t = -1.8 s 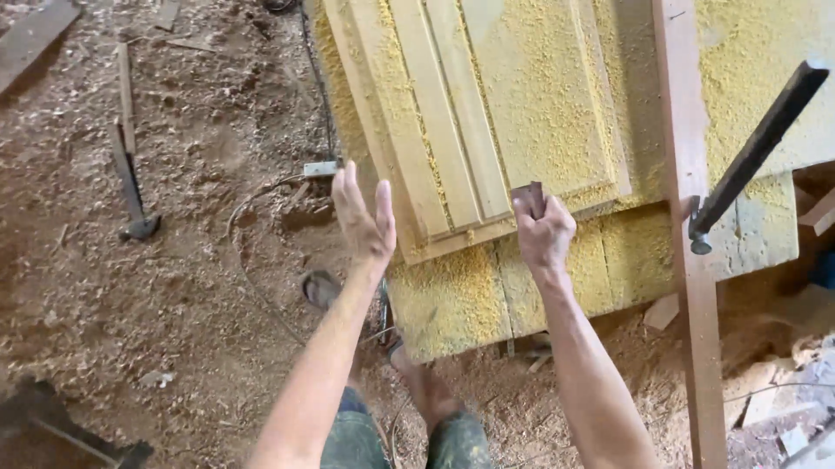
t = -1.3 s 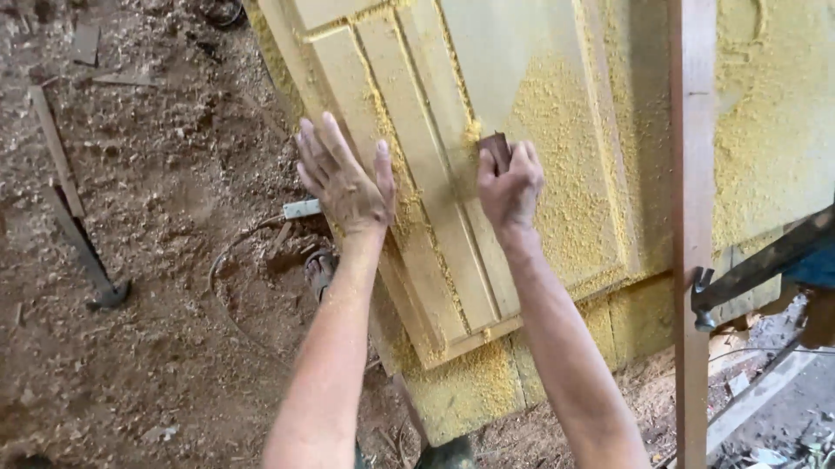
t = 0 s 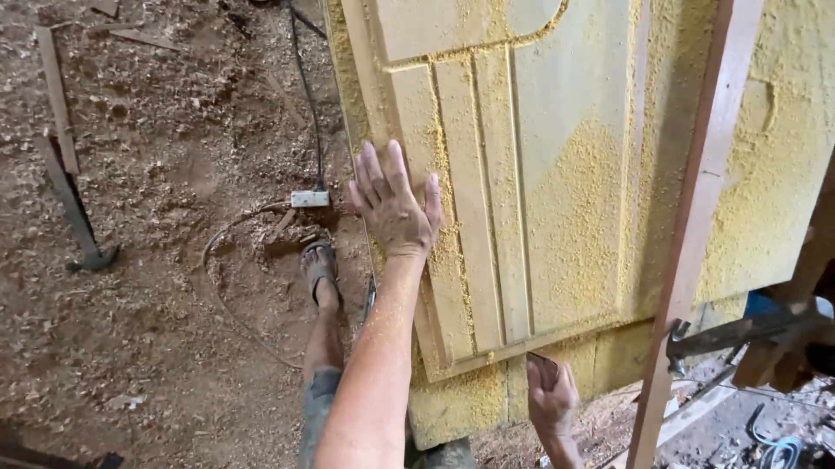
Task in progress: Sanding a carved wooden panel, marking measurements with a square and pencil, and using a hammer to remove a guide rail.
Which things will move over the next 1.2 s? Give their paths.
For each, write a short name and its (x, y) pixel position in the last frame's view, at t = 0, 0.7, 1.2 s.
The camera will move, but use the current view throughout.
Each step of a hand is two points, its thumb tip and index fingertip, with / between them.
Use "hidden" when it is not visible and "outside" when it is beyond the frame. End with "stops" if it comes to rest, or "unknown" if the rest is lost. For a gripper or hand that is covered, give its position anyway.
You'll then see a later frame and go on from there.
folded brown sandpaper: (543, 370) (502, 185) (515, 375)
left hand: (434, 177)/(393, 145) (433, 178)/(394, 144) (413, 177)/(387, 146)
right hand: (532, 360)/(538, 368) (485, 173)/(496, 186) (501, 365)/(508, 370)

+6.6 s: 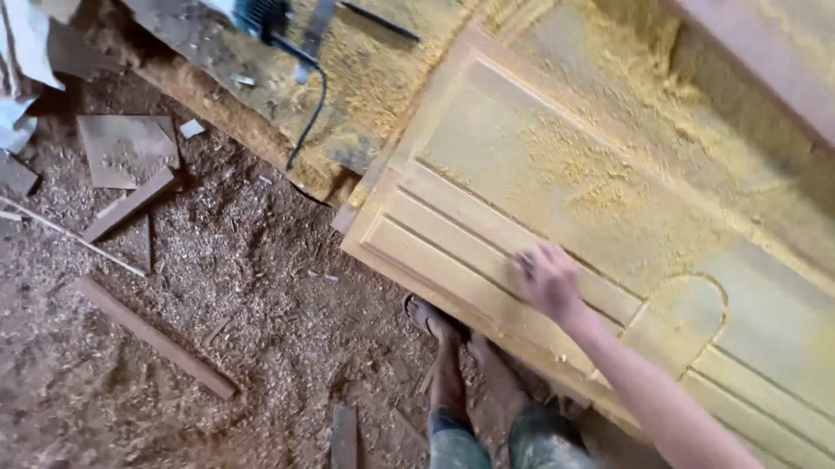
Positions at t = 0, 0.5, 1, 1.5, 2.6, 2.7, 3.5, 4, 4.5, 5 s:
folded brown sandpaper: (522, 263) (421, 198) (509, 255) (589, 384) (758, 415) (736, 401) outside outside (814, 451) (818, 457)
right hand: (511, 262)/(520, 260) (436, 209)/(448, 212) (500, 251)/(510, 252) (579, 384)/(577, 372) outside outside outside outside outside outside

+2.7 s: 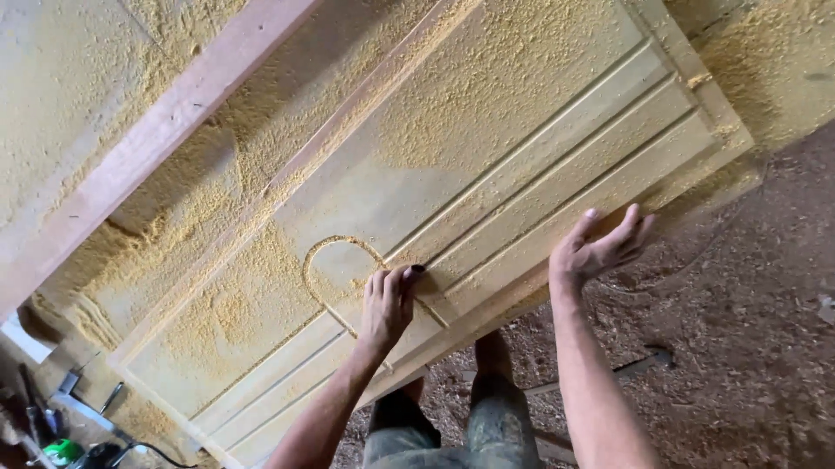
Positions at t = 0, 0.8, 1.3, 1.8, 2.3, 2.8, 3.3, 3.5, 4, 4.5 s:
folded brown sandpaper: (414, 274) (694, 49) (657, 74) (555, 162) (564, 162) (348, 324) (289, 378) (326, 344) (207, 400) (193, 414)
left hand: (411, 283)/(409, 269) (693, 70)/(679, 53) (661, 99)/(646, 86) (554, 181)/(557, 157) (549, 178)/(550, 168) (354, 329)/(347, 318) (299, 395)/(281, 375) (324, 352)/(320, 345) (209, 407)/(206, 395) (196, 418)/(202, 410)
right hand: (593, 210)/(634, 204) (595, 210)/(641, 206) (599, 207)/(645, 201) (589, 212)/(634, 208) (587, 215)/(630, 212) (520, 265)/(556, 260) (415, 319)/(436, 315) (413, 320)/(444, 312) (428, 318)/(440, 321) (436, 312)/(449, 313)

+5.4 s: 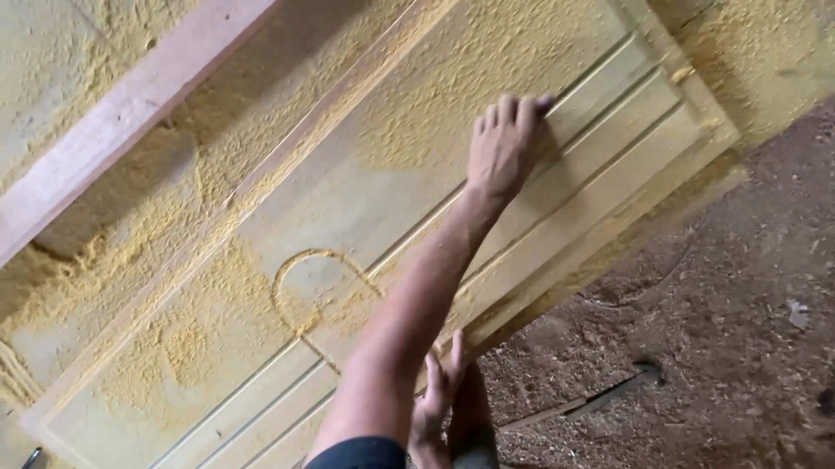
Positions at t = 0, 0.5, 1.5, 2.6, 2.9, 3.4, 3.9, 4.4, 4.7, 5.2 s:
folded brown sandpaper: (543, 103) (581, 64) (329, 304) (445, 266) (263, 420) (330, 412) (392, 390) (319, 312) (326, 320) (348, 350)
left hand: (541, 131)/(530, 110) (582, 88)/(572, 70) (333, 308)/(323, 297) (442, 284)/(441, 261) (258, 432)/(263, 416) (295, 431)/(281, 391) (192, 344)/(151, 340) (194, 343)/(146, 342) (193, 344)/(153, 340) (188, 342)/(146, 335)
right hand: (433, 339)/(464, 319) (640, 195)/(678, 184) (643, 192)/(678, 186) (637, 204)/(667, 196) (621, 227)/(647, 219) (322, 432)/(333, 414) (384, 387)/(394, 381) (306, 317)/(320, 314) (315, 319)/(324, 323) (342, 344)/(343, 348)

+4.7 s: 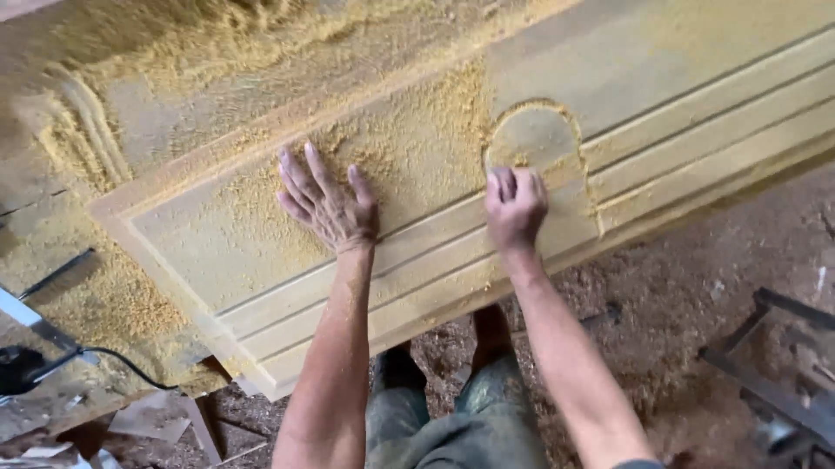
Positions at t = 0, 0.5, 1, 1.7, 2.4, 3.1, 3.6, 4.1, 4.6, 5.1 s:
folded brown sandpaper: (505, 181) (513, 219) (497, 141) (559, 112) (601, 180) (603, 189) (598, 151) (607, 176) (606, 319) (285, 408)
left hand: (355, 165)/(308, 144) (360, 158)/(309, 135) (360, 158)/(309, 136) (365, 161)/(311, 136) (365, 157)/(314, 135) (365, 156)/(313, 135) (363, 156)/(311, 137) (359, 157)/(308, 136) (555, 409)/(543, 381) (473, 401)/(464, 385)
right hand: (489, 178)/(502, 184) (506, 212)/(515, 214) (487, 141)/(501, 148) (551, 112)/(562, 101) (586, 172)/(600, 174) (591, 179)/(604, 185) (584, 153)/(604, 165) (589, 175)/(610, 188) (592, 300)/(603, 295) (266, 425)/(265, 421)

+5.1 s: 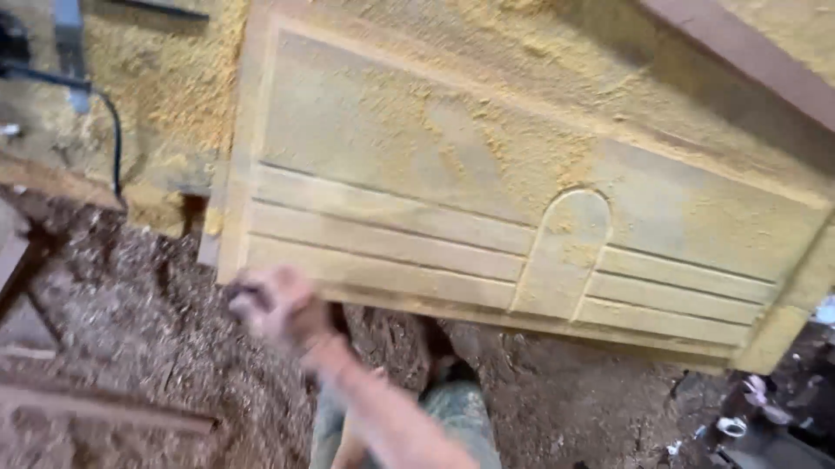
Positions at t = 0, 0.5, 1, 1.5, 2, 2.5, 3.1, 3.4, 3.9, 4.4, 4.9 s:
folded brown sandpaper: (243, 300) (253, 279) (163, 146) stops
carved wooden panel: (561, 221) (561, 221) (561, 221) (561, 221) (558, 224) (554, 250) (534, 328) (610, 385) (698, 282) (636, 190) (593, 201)
left hand: (392, 403)/(387, 386) (239, 280)/(227, 256) (316, 287)/(263, 288) (376, 295)/(372, 301) (357, 295)/(354, 298) (362, 342)/(356, 342) (340, 392)/(333, 390) outside outside outside/(798, 138) (834, 116)/(751, 95)
right hand: (263, 290)/(261, 287) (304, 285)/(309, 268) (549, 333)/(549, 330) (600, 334)/(591, 333) (601, 331)/(594, 330) (609, 338)/(600, 340) (584, 434)/(579, 439) outside outside outside/(823, 318) (806, 328)/(769, 337)

